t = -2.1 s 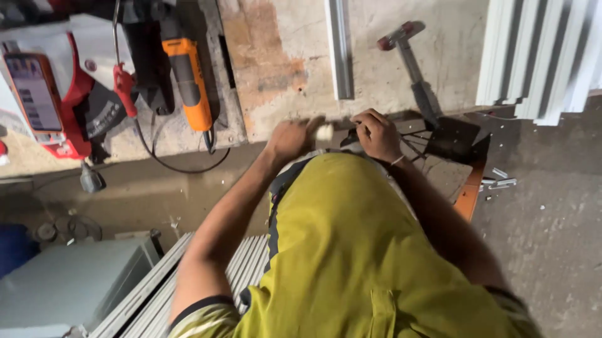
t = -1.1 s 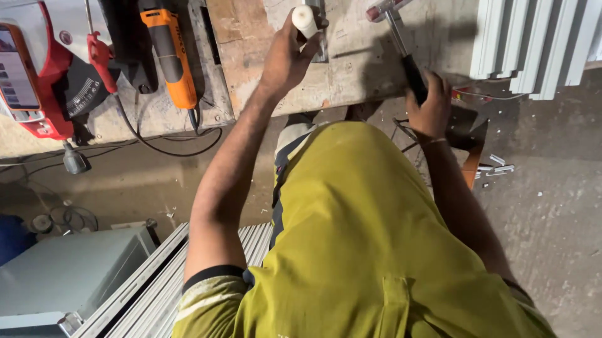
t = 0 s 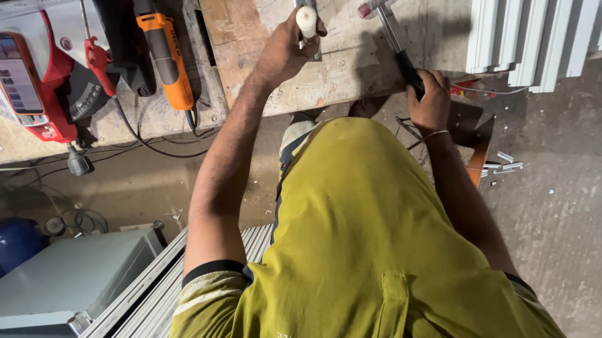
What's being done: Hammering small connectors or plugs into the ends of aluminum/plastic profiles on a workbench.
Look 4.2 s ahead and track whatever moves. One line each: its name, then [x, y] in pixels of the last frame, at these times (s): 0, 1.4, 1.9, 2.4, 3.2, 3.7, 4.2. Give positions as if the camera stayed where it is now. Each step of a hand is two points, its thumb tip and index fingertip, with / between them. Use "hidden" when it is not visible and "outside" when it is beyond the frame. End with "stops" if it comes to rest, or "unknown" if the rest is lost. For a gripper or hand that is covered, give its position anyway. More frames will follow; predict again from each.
white-handled chisel: [307, 23] [316, 25] [292, 27] [298, 35] [301, 29] [301, 18] [283, 23]
red-faced mallet with black grip: [395, 45] [394, 46] [391, 44] [364, 46] [390, 75] [437, 71] [373, 44]
long white aluminum profile: [310, 26] [307, 26] [292, 10] stops
left hand: [320, 42]/[320, 26] [323, 42]/[319, 10] [311, 46]/[311, 31] [308, 48]/[309, 36] [311, 44]/[311, 33] [311, 38]/[311, 27] [306, 36]/[302, 21]
right hand: [409, 87]/[418, 71] [410, 88]/[417, 72] [406, 82]/[415, 61] [377, 90]/[384, 75] [394, 103]/[407, 81] [393, 99]/[400, 75] [382, 97]/[387, 87]

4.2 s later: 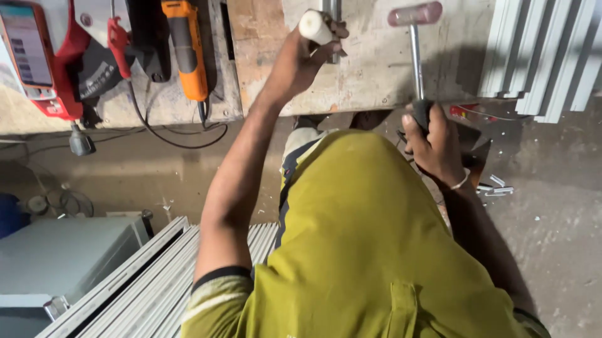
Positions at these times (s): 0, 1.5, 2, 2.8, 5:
white-handled chisel: [318, 30] [332, 32] [326, 42] [323, 36] hidden
red-faced mallet with black grip: [418, 64] [438, 67] [351, 65] [352, 65] [374, 97]
right hand: [404, 115]/[409, 106] [407, 113]/[413, 102] [365, 96]/[370, 85] [360, 96]/[368, 86] [359, 123]/[375, 99]

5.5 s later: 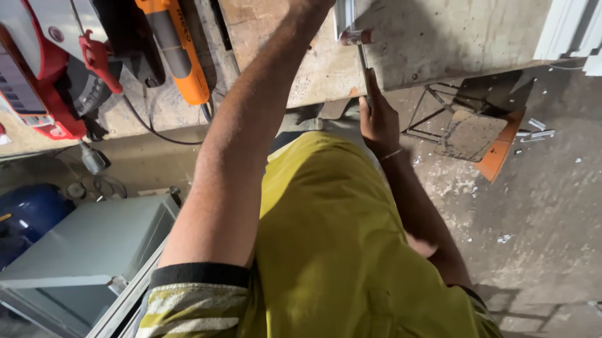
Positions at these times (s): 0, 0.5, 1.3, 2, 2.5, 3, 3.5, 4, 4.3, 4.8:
white-handled chisel: hidden hidden outside hidden hidden [338, 5] [362, 65] [367, 61] [373, 62] [377, 60]
red-faced mallet with black grip: [365, 71] [399, 47] [399, 47] [399, 47] [399, 47] [399, 47] [470, 40] [483, 41] [480, 40] [547, 110]
long white aluminum profile: hidden hidden [346, 19] [350, 28] [353, 39] [373, 24] [401, 23] stops
right hand: [362, 98]/[376, 68] [377, 64]/[383, 54] [440, 83]/[432, 86] [346, 72]/[342, 69] [359, 70]/[350, 73] [416, 78]/[422, 69] [440, 57]/[460, 35] [439, 57]/[462, 34] [437, 59]/[459, 34] [496, 107]/[511, 71]

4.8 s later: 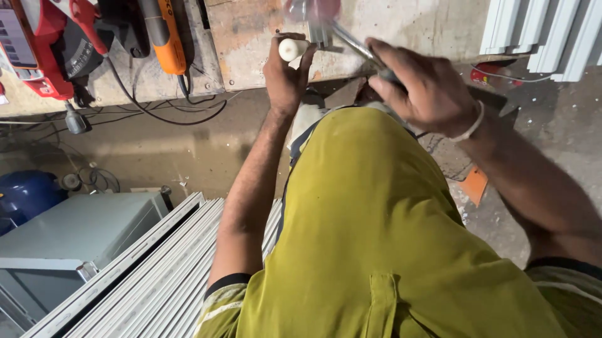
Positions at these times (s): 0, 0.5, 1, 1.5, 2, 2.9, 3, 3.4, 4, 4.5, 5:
white-handled chisel: [294, 49] [286, 37] [268, 34] [327, 9] outside [355, 34] [359, 42] [269, 54] outside outside [326, 7]
red-faced mallet with black grip: [356, 45] [354, 48] [417, 53] [411, 27] outside stops
long white aluminum profile: [319, 26] [319, 26] [319, 26] outside outside outside outside outside outside outside outside
left hand: [313, 50]/[297, 40] [307, 42]/[289, 33] [271, 24]/[268, 18] [337, 23]/[324, 18] [360, 13]/[358, 7] [369, 47]/[362, 44] [367, 53]/[363, 54] [287, 51]/[284, 51] [357, 11]/outside [336, 6]/[321, 7] [338, 13]/[322, 16]
right hand: [378, 82]/[380, 47] [370, 86]/[372, 48] [405, 91]/[417, 58] [395, 51]/[407, 31] [391, 49]/[384, 47] [468, 63]/[455, 54] [413, 31]/[389, 26] [413, 39]/[426, 6] [509, 37]/[531, 13] outside outside

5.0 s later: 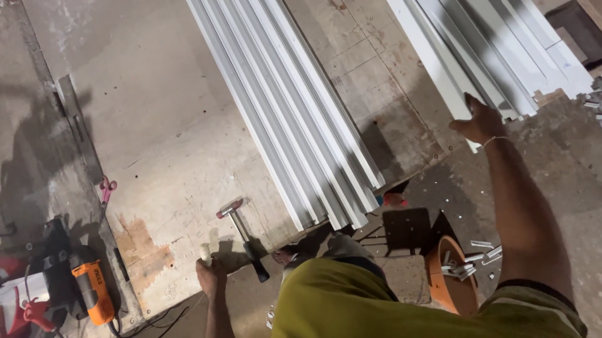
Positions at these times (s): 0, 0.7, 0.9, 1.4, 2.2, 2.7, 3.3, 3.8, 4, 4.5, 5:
white-handled chisel: [206, 255] [206, 260] [205, 255] [201, 261] [155, 286] [144, 296] [150, 277] [125, 296] [122, 297] [138, 284] [138, 285]
red-faced mallet with black grip: [244, 237] [244, 237] [244, 237] [244, 237] [244, 237] [244, 237] [244, 237] [244, 237] [209, 237] stops
long white aluminum profile: [431, 61] [446, 52] [435, 64] [435, 64] hidden hidden hidden hidden hidden hidden hidden
long white aluminum profile: [244, 113] [244, 113] [244, 113] [228, 162] [159, 211] [144, 251] [136, 267] [82, 293] [81, 295] [86, 298] [86, 298]
left hand: [215, 255]/[206, 261] [215, 262]/[207, 266] [214, 258]/[206, 260] [208, 260]/[202, 265] [163, 290]/[161, 295] [151, 298]/[148, 303] [154, 283]/[150, 283] [135, 298]/[132, 288] [136, 300]/[130, 292] [151, 289]/[144, 282] [151, 290]/[143, 284]
right hand: [449, 126]/[466, 93] [476, 106]/[486, 86] [411, 127]/[422, 115] [278, 227]/[265, 199] [211, 247]/[212, 235] [176, 256]/[180, 244] [171, 269]/[178, 262] [199, 254]/[205, 249] [215, 255]/[221, 252] [214, 253]/[220, 249] [216, 251]/[223, 247]

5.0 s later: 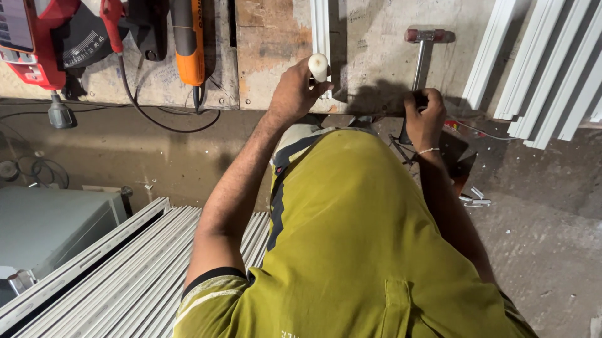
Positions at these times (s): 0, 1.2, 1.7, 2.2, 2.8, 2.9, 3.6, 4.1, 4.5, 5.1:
white-handled chisel: [318, 69] [318, 84] [313, 71] [306, 75] [309, 78] [309, 77] [311, 81] [311, 87] [300, 84] [311, 83]
red-faced mallet with black grip: [419, 75] [369, 93] [394, 78] [402, 93] [396, 111] [393, 134] [347, 101] [342, 77] stops
left hand: [332, 86]/[325, 72] [328, 96]/[322, 82] [326, 89]/[320, 77] [324, 88]/[316, 76] [325, 91]/[320, 79] [324, 92]/[319, 78] [323, 93]/[319, 79] [326, 98]/[318, 84] [325, 94]/[318, 78] [327, 93]/[320, 79]
right hand: [407, 95]/[416, 96] [380, 128]/[376, 94] [391, 115]/[399, 80] [395, 123]/[409, 88] [390, 128]/[394, 102] [383, 125]/[380, 103] [368, 122]/[359, 98] [357, 104]/[343, 74] [360, 95]/[345, 70] [356, 102]/[343, 71]

